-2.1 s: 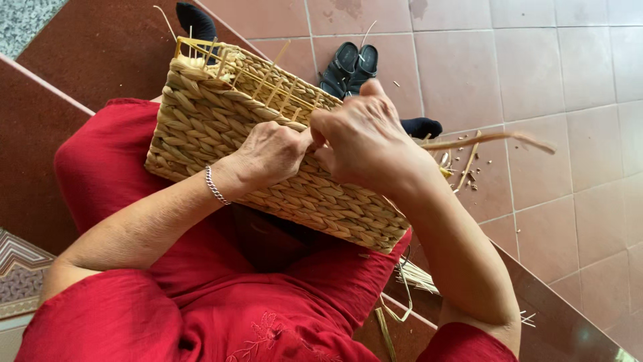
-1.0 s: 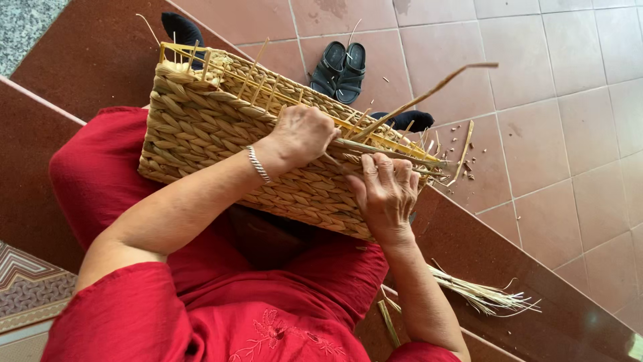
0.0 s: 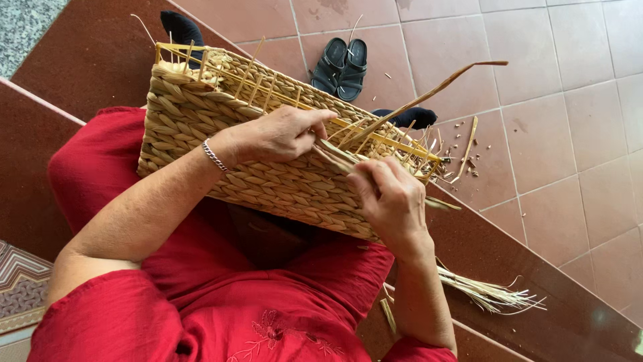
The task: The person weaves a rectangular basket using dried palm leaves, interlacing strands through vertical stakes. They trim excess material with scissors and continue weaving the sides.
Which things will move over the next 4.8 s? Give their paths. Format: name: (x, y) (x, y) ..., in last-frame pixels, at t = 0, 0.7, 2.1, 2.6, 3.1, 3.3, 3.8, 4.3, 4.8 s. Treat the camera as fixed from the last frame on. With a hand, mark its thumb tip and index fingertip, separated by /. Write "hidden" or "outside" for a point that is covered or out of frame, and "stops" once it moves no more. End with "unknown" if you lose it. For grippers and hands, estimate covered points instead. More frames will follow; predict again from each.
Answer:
woven rectangular basket: (276, 149) (277, 147) (283, 149) (294, 154) (305, 159) (290, 151) (280, 147) stops
bunch of dried weaving strands: (347, 161) (342, 158) (331, 173) (324, 166) (318, 160) (335, 169) (358, 175) (396, 163) (398, 168)
long dried palm leaf strand: hidden hidden hidden outside (419, 330) (425, 285) (530, 245) (452, 223) (440, 227)
left hand: (311, 135)/(334, 115) (309, 152)/(333, 142) (296, 122)/(295, 117) unknown
right hand: (354, 175)/(360, 168) (352, 168)/(355, 165) (422, 215)/(426, 219) (435, 353)/(438, 352) (426, 309)/(424, 306) (427, 273)/(426, 269) (513, 237)/(518, 232) (328, 148)/(339, 150) (332, 163)/(344, 156)

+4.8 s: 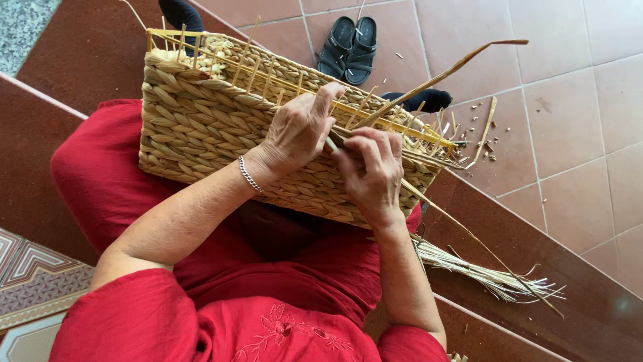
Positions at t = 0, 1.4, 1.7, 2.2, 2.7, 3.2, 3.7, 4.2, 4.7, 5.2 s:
bunch of dried weaving strands: (407, 156) (366, 160) (362, 160) (369, 157) (372, 161) (383, 172) (369, 156) (368, 164) (385, 157) (384, 157)
long dried palm leaf strand: (452, 219) (476, 275) (470, 290) (461, 271) (444, 270) (494, 247) (464, 235) (470, 273) (497, 179) (507, 216)
left hand: (328, 116)/(335, 97) (335, 135)/(338, 135) (347, 123)/(353, 112) (347, 124)/(347, 127) (349, 134)/(369, 130) (359, 162)/(352, 144) (343, 155)/(348, 149) (366, 126)/(367, 112) (362, 133)/(362, 132) (354, 156)/(372, 150)
right hand: (337, 153)/(349, 144) (367, 138)/(383, 144) (368, 151)/(381, 159) (367, 171)/(374, 163) (371, 175)/(373, 164) (379, 140)/(381, 130) (369, 138)/(388, 144) (379, 151)/(389, 166) (384, 174)/(390, 172) (393, 151)/(401, 147)

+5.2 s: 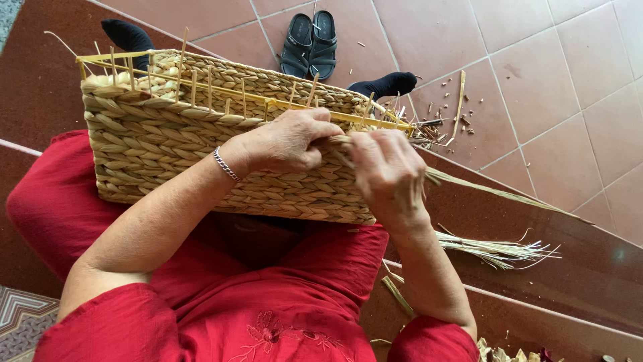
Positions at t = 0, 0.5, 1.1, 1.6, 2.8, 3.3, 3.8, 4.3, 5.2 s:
bunch of dried weaving strands: (347, 148) (348, 149) (346, 158) (345, 159) (342, 164) (340, 163) (349, 168) (356, 162) (363, 147)
long dried palm leaf strand: (472, 187) (465, 211) hidden hidden hidden hidden hidden hidden hidden
left hand: (319, 151)/(336, 143) (329, 143)/(334, 136) (328, 138)/(331, 127) (325, 135)/(337, 110) (337, 136)/(332, 132) (338, 131)/(332, 131) (336, 134)/(328, 136) (336, 133)/(332, 134) (341, 141)/(347, 123)
right hand: (353, 141)/(359, 135) (361, 133)/(369, 128) (358, 143)/(369, 146) (356, 137)/(368, 142) (348, 148)/(363, 158) (350, 150)/(363, 161) (365, 157)/(384, 173) (345, 183)/(365, 163) (379, 139)/(386, 135)

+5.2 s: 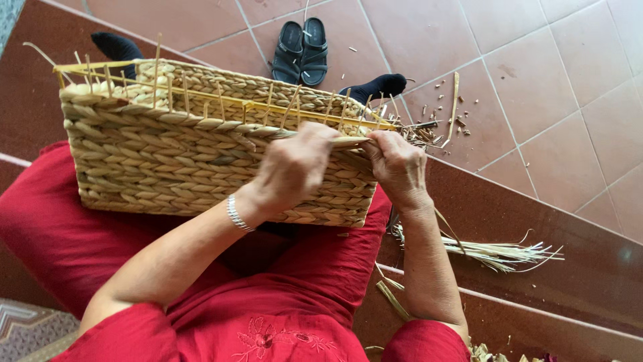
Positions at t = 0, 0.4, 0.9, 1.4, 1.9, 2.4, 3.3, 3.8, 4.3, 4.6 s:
woven rectangular basket: (221, 143) (232, 150) (240, 148) (218, 148) (227, 147) (289, 166) (233, 155) (235, 150) (227, 149) (226, 146)
dark metal scissors: hidden hidden hidden hidden hidden (402, 209) (413, 213) (424, 257) (315, 198) (311, 189)
bunch of dried weaving strands: (350, 149) (361, 154) (376, 157) (353, 150) (360, 163) stops
left hand: (324, 143)/(330, 125) (335, 146)/(341, 111) (364, 153)/(356, 137) (334, 149)/(343, 141) (330, 128)/(332, 127) (308, 125)/(317, 116) (248, 148)/(239, 151) (243, 148)/(241, 154) (253, 147)/(249, 137) (260, 135)/(252, 132)
right hand: (365, 140)/(372, 136) (375, 146)/(374, 134) (384, 132)/(382, 126) (354, 140)/(372, 139) (379, 160)/(395, 166) (422, 269)/(420, 267) (408, 216)/(410, 209) (429, 273)/(410, 228) (304, 206)/(302, 171) (303, 200)/(301, 164)

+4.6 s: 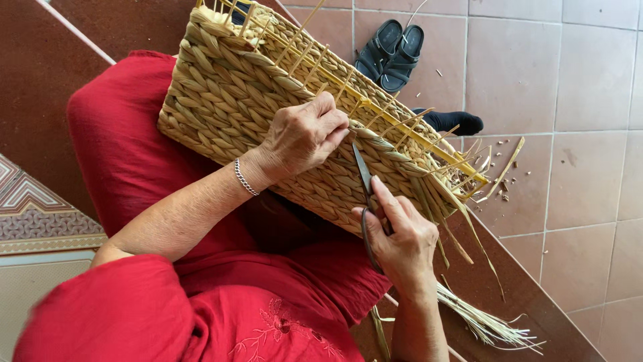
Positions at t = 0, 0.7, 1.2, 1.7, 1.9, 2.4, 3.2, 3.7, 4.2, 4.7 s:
woven rectangular basket: (306, 126) (300, 123) (300, 123) (304, 124) (306, 125) (307, 128) (303, 122) (302, 121) (302, 118) (295, 116)
dark metal scissors: (371, 203) (367, 185) (364, 181) (386, 251) (397, 284) (408, 304) (357, 318) (335, 330) (348, 347) (348, 347)
bunch of dried weaving strands: (444, 203) (444, 203) (444, 203) (444, 203) (444, 203) (444, 203) (444, 203) (436, 211) (434, 208) (430, 196)
left hand: (345, 130)/(341, 125) (287, 102)/(292, 97) (283, 107)/(286, 103) (342, 128)/(356, 116) (335, 132)/(352, 125) (333, 140)/(359, 118) (349, 148)/(376, 136) (391, 159)/(410, 151) (403, 170)/(401, 166) (412, 166)/(403, 164)
right hand: (360, 211)/(376, 177) (360, 181)/(377, 156) (362, 182)/(376, 154) (373, 253)/(387, 220) (388, 288)/(400, 259) (400, 319)/(416, 302) (341, 317)/(363, 317) (325, 327)/(344, 324) (419, 239)/(444, 237) (439, 208)/(439, 214)

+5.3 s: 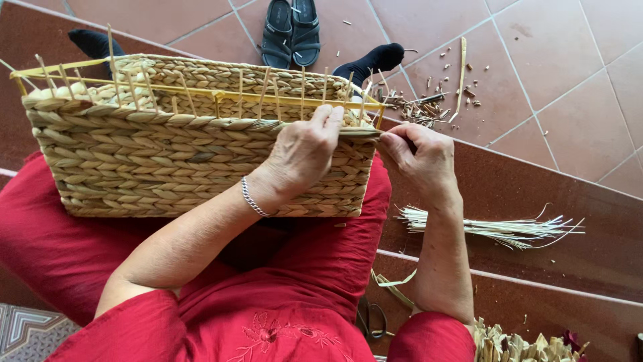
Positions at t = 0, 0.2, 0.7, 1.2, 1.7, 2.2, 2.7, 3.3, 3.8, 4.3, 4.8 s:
woven rectangular basket: (206, 138) (205, 139) (207, 139) (205, 140) (207, 141) (289, 148) (281, 150) (247, 151) (212, 145) (204, 144) (204, 144)
bunch of dried weaving strands: (362, 136) (366, 139) (357, 137) (360, 147) (358, 150) (341, 149) (327, 142) (370, 154) (348, 145) (345, 145) (373, 143)
long dried palm leaf strand: hidden hidden hidden hidden hidden outside outside (505, 265) (540, 241) (523, 220) (523, 212)
left hand: (327, 135)/(335, 111) (330, 131)/(340, 114) (344, 137)/(340, 125) (342, 134)/(339, 127) (338, 128)/(337, 118) (304, 112)/(305, 116) (287, 105)/(284, 110) (319, 123)/(319, 122) (329, 147)/(331, 143) (337, 131)/(337, 125) (333, 120)/(337, 118)
right hand: (382, 137)/(387, 134) (389, 136)/(395, 130) (379, 110)/(383, 111) (365, 132)/(381, 138) (366, 151)/(377, 162) (339, 150)/(338, 154) (441, 313)/(444, 314) (459, 248)/(470, 246) (356, 144)/(363, 139) (351, 141)/(358, 136) (371, 161)/(376, 152)

